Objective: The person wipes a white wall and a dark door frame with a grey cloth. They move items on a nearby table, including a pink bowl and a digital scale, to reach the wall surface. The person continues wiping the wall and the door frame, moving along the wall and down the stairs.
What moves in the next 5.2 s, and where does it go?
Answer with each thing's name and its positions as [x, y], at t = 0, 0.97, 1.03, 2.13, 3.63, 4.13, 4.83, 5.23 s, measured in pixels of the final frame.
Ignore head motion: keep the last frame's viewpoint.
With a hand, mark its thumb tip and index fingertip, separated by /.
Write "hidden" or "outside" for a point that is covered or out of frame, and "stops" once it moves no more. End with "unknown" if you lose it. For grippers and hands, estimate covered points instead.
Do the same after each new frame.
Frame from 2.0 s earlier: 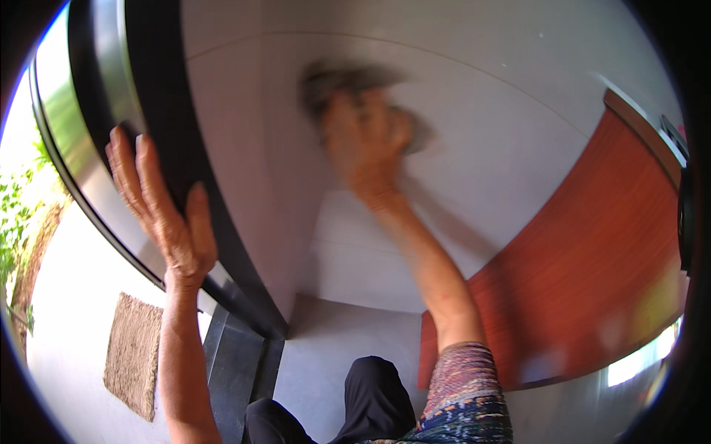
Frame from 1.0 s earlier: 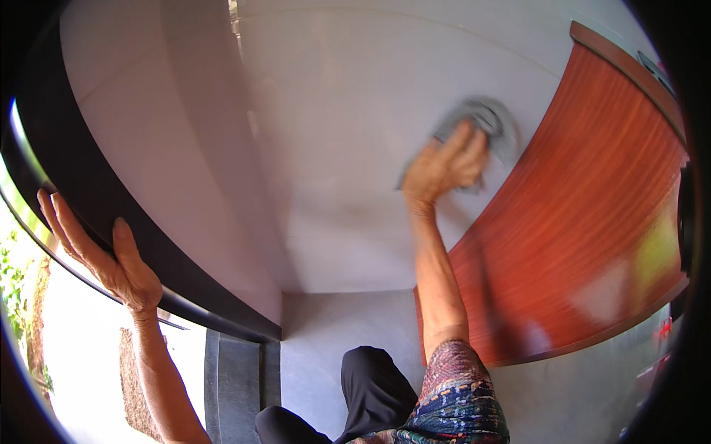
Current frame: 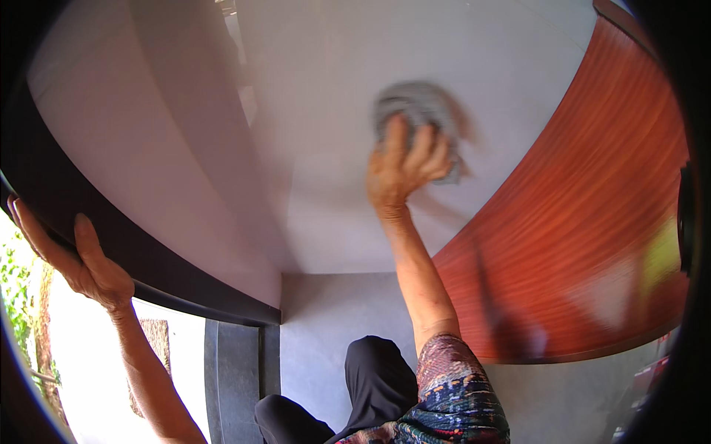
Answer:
grey cloth: [417, 124] [372, 195] [360, 200] [328, 222] [416, 201] [377, 238] [370, 227] [434, 242]
left hand: [75, 209]/[25, 192] [273, 310]/[254, 289] [299, 322]/[295, 302] [384, 397]/[383, 381] [369, 409]/[368, 384] stops
right hand: [386, 139]/[395, 117] [370, 210]/[363, 195] [361, 214]/[347, 203] [337, 233]/[320, 230] [400, 211]/[404, 204] [375, 244]/[372, 245] [371, 232]/[368, 227] [430, 240]/[446, 239]

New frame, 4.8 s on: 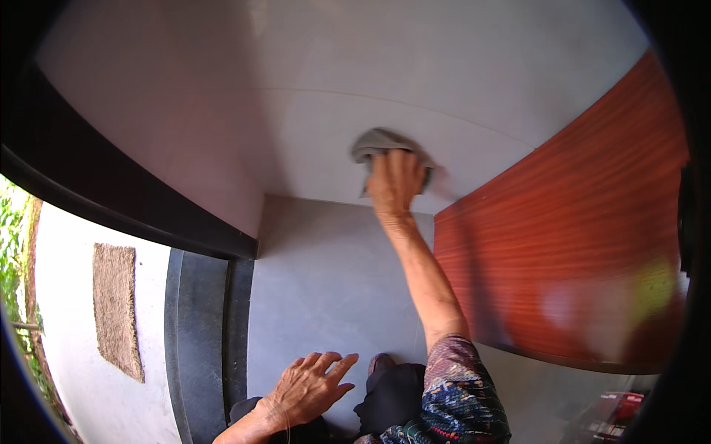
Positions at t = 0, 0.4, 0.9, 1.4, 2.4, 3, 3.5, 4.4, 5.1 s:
grey cloth: [389, 155] [457, 193] [394, 212] [236, 202] [17, 215] [197, 234] [256, 243] [205, 231] [284, 221]
left hand: [351, 389]/[355, 358] [345, 393]/[349, 360] [345, 397]/[347, 363] [344, 393]/[345, 360] [277, 426]/[251, 416] [218, 414]/[186, 397] [243, 404]/[226, 390] [263, 403]/[258, 394] outside
right hand: [388, 162]/[385, 155] [454, 189]/[471, 193] [395, 201]/[407, 202] [240, 174]/[257, 141] unknown

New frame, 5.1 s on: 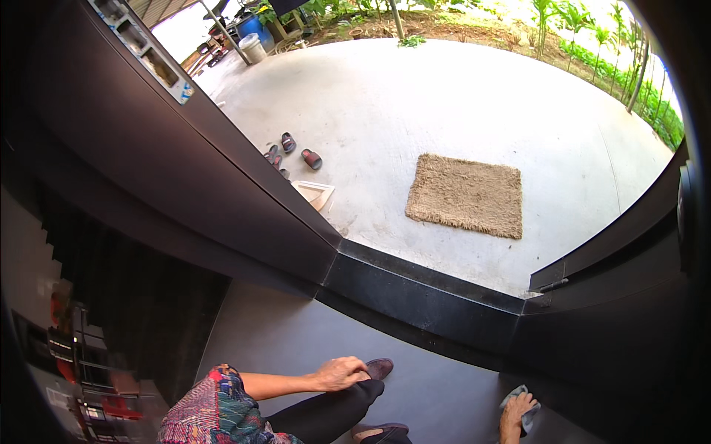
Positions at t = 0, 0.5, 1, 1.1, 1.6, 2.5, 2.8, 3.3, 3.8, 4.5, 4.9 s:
grey cloth: [520, 408] outside [488, 418] [470, 405] [223, 126] hidden hidden hidden hidden [79, 152] hidden
left hand: [360, 376]/[363, 370] [209, 402]/[209, 401] [241, 331]/[251, 330] [236, 315]/[247, 314] [239, 327]/[251, 327] [211, 396]/[223, 397] [203, 402]/[215, 404] [206, 414]/[219, 415] [209, 414]/[219, 413] [117, 269]/[137, 261] [75, 238]/[86, 219]
right hand: [509, 404]/[513, 402] [480, 438]/[482, 433] [468, 400]/[467, 396] [452, 383]/[450, 381] [228, 137]/[223, 112] unknown

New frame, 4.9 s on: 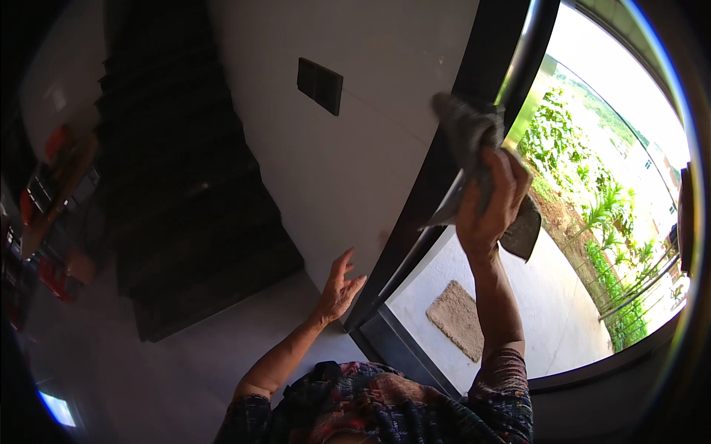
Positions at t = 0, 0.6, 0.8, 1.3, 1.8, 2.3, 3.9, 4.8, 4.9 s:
grey cloth: [483, 172] [402, 271] [383, 303] [356, 277] [348, 259] [325, 255] [428, 49] [402, 149] [405, 136]
left hand: [367, 276]/[355, 249] [387, 243]/[385, 222] [354, 257]/[354, 253] [344, 278]/[341, 274] [333, 263]/[332, 256] [342, 266]/[337, 264] [450, 93]/[442, 46] [416, 178]/[415, 149] [414, 168]/[414, 140]
right hand: [461, 178]/[471, 151] [391, 279]/[403, 263] [389, 293]/[381, 286] [389, 247]/[373, 239] [365, 231]/[352, 219] [346, 273]/[324, 262] [434, 202]/[472, 172] [438, 188]/[466, 162] [440, 188]/[467, 163]

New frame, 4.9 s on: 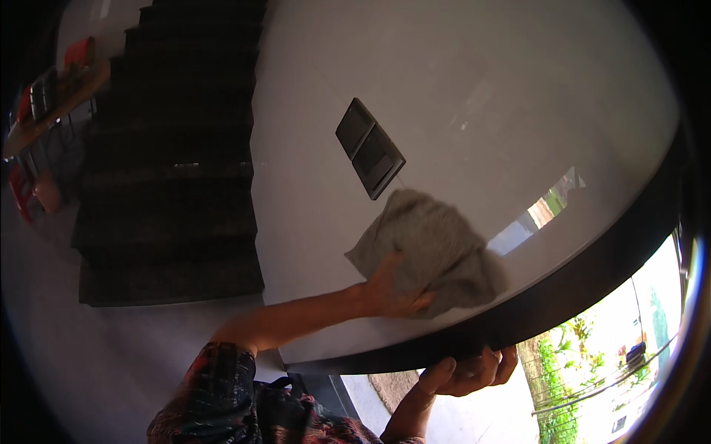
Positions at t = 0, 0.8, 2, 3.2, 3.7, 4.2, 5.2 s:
grey cloth: [428, 253] [370, 74] [338, 176] [380, 291] [325, 192] [313, 226] [322, 235]
left hand: [423, 291]/[437, 264] [404, 61]/[379, 36] [349, 181]/[349, 159] [387, 319]/[393, 294] [336, 193]/[325, 169] [329, 223]/[312, 207] [340, 232]/[322, 213]
right hand: [455, 365]/[494, 347] [460, 365]/[474, 346] [486, 364]/[493, 345] [487, 348]/[488, 333] [493, 355]/[538, 365] [490, 344]/[517, 345] [499, 362]/[513, 354]

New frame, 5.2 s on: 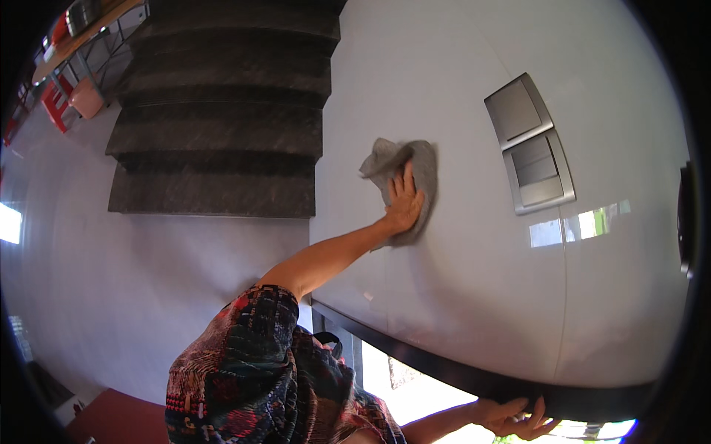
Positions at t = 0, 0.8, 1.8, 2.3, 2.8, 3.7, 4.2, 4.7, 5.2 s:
grey cloth: [403, 186] [371, 274] [412, 115] [560, 17] [645, 296] [648, 74] [566, 285] [431, 261] [432, 126]
left hand: [424, 191]/[409, 163] [390, 273]/[379, 256] [432, 97]/[412, 91] [595, 39]/outside [618, 354]/[654, 290] unknown
right hand: [532, 397]/[544, 395] [529, 395]/[539, 388] [519, 392]/[532, 389] [513, 390]/[523, 386] [507, 390]/[517, 387] [509, 390]/[514, 392] [512, 389]/[528, 392] [450, 325]/[459, 312] [468, 315]/[474, 307]

